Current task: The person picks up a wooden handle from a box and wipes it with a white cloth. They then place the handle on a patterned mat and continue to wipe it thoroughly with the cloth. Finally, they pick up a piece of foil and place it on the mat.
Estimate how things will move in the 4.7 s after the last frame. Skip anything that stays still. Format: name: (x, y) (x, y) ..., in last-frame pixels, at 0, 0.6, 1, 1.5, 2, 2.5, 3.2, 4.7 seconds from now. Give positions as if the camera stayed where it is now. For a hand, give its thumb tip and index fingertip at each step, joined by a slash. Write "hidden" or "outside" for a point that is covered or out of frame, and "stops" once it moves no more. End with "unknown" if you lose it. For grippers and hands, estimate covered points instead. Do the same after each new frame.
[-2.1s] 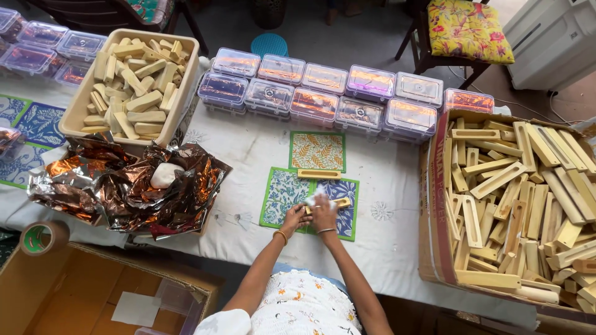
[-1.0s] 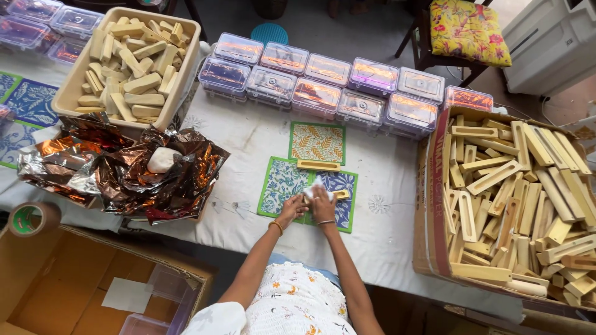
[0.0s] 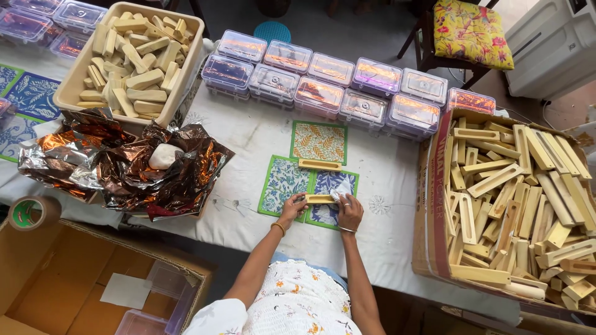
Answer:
white cloth: (342, 191) (335, 192) (321, 194) (343, 192) (336, 190) (320, 192) (329, 193) (340, 195)
right hand: (338, 200)/(340, 194) (332, 198)/(334, 195) (319, 199)/(320, 194) (337, 198)/(340, 195) (332, 195)/(336, 196) (314, 200)/(317, 198) (322, 196)/(327, 197) (329, 199)/(335, 197)

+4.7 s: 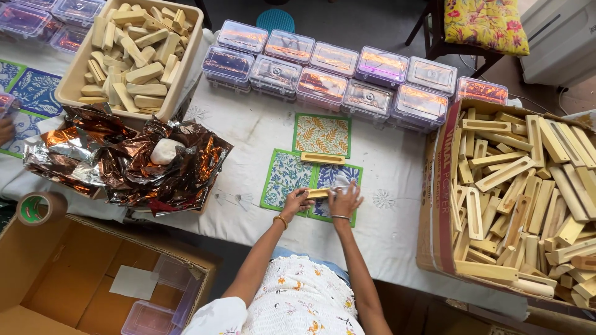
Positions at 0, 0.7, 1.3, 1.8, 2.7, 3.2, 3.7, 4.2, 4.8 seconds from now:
white cloth: (342, 186) (343, 186) (314, 186) (348, 183) (333, 178) (343, 175) (330, 179) (313, 180) (341, 180)
right hand: (330, 190)/(336, 188) (326, 193)/(335, 190) (318, 196)/(310, 183) (338, 192)/(345, 178) (315, 196)/(328, 178) (331, 187)/(335, 173) (326, 193)/(321, 180) (315, 196)/(311, 181) (338, 191)/(335, 180)

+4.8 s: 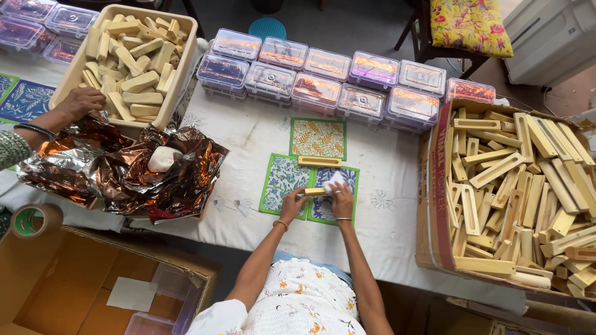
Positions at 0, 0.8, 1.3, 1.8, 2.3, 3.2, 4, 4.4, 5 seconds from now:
white cloth: (335, 182) (339, 182) (342, 182) (309, 189) (317, 187) (316, 186) (342, 186) (310, 182) (335, 182)
left hand: (309, 197)/(308, 189) (309, 198)/(307, 190) (309, 199)/(308, 190) (304, 199)/(302, 192) (306, 199)/(305, 191) (304, 199)/(302, 191) (307, 192)/(307, 187) (301, 187)/(305, 186) (307, 195)/(306, 185)
right hand: (333, 193)/(329, 182) (335, 194)/(330, 183) (343, 196)/(335, 183) (316, 199)/(304, 188) (320, 197)/(310, 186) (318, 197)/(309, 186) (341, 195)/(335, 188) (310, 198)/(301, 186) (339, 197)/(328, 182)

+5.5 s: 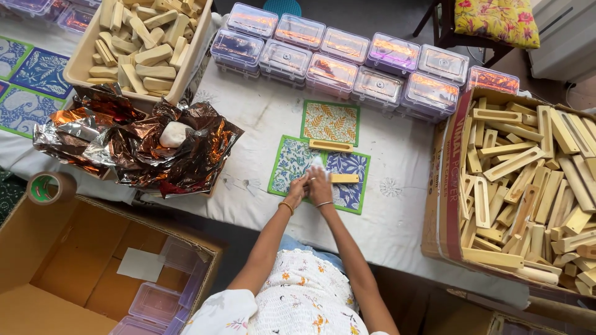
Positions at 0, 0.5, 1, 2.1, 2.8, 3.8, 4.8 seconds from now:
white cloth: (316, 167) (357, 168) (346, 168) (322, 168) (335, 167) (326, 171) (349, 168)
right hand: (312, 179)/(311, 167) (346, 172)/(348, 163) (336, 179)/(335, 165) (314, 177)/(316, 166) (328, 176)/(329, 166) (326, 182)/(322, 169) (338, 174)/(338, 166)

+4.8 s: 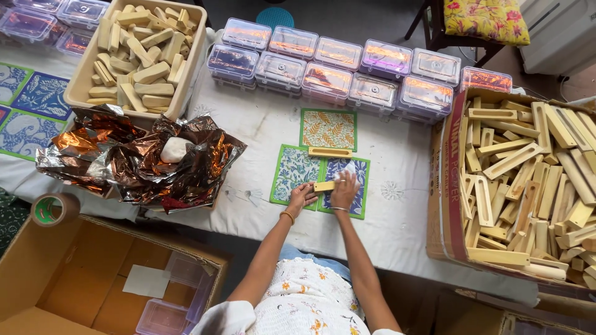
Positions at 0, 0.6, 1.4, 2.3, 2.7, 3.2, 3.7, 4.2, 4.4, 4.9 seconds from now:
slotted wooden handle: (334, 185) (336, 186) (335, 189) (331, 179) (335, 188) (341, 186) (336, 186) (344, 193) (344, 191) (342, 173)
white cloth: (346, 174) (337, 175) (355, 175) (346, 159) (354, 172) (362, 173) (358, 173) (369, 179) (366, 182) (332, 182)
left hand: (309, 184)/(314, 182) (310, 185)/(315, 183) (319, 192)/(322, 186) (327, 184)/(328, 178) (323, 187)/(329, 191) (333, 192)/(337, 187) (325, 182)/(326, 185) (339, 206)/(332, 194) (338, 204)/(327, 198) (330, 185)/(328, 199)
right hand: (335, 180)/(335, 172) (330, 183)/(329, 175) (343, 180)/(345, 172) (337, 167)/(339, 155) (356, 164)/(354, 168) (380, 163)/(366, 167) (356, 164)/(358, 170) (388, 171)/(375, 173) (384, 178)/(366, 172) (347, 170)/(329, 173)

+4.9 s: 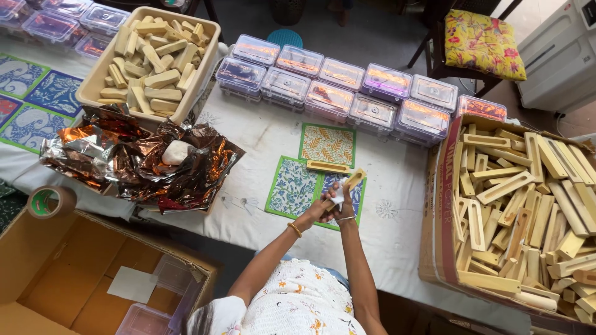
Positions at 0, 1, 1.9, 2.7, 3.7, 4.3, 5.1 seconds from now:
slotted wooden handle: (346, 187) (336, 205) (347, 206) (327, 176) (325, 181) (344, 193) (336, 204)
white cloth: (337, 195) (352, 198) (354, 198) (348, 188) (341, 184) (339, 187) (358, 184)
left hand: (334, 198)/(332, 212) (333, 204)/(329, 216) (333, 215)/(325, 210) (325, 189)/(325, 198) (324, 193)/(326, 203) (338, 207)/(332, 220) (334, 208)/(328, 223)
right hand: (352, 184)/(335, 186) (365, 182)/(358, 188) (360, 185)/(361, 193) (371, 184)/(350, 176) (359, 182)/(346, 178) (350, 183)/(343, 182) (361, 182)/(354, 180)

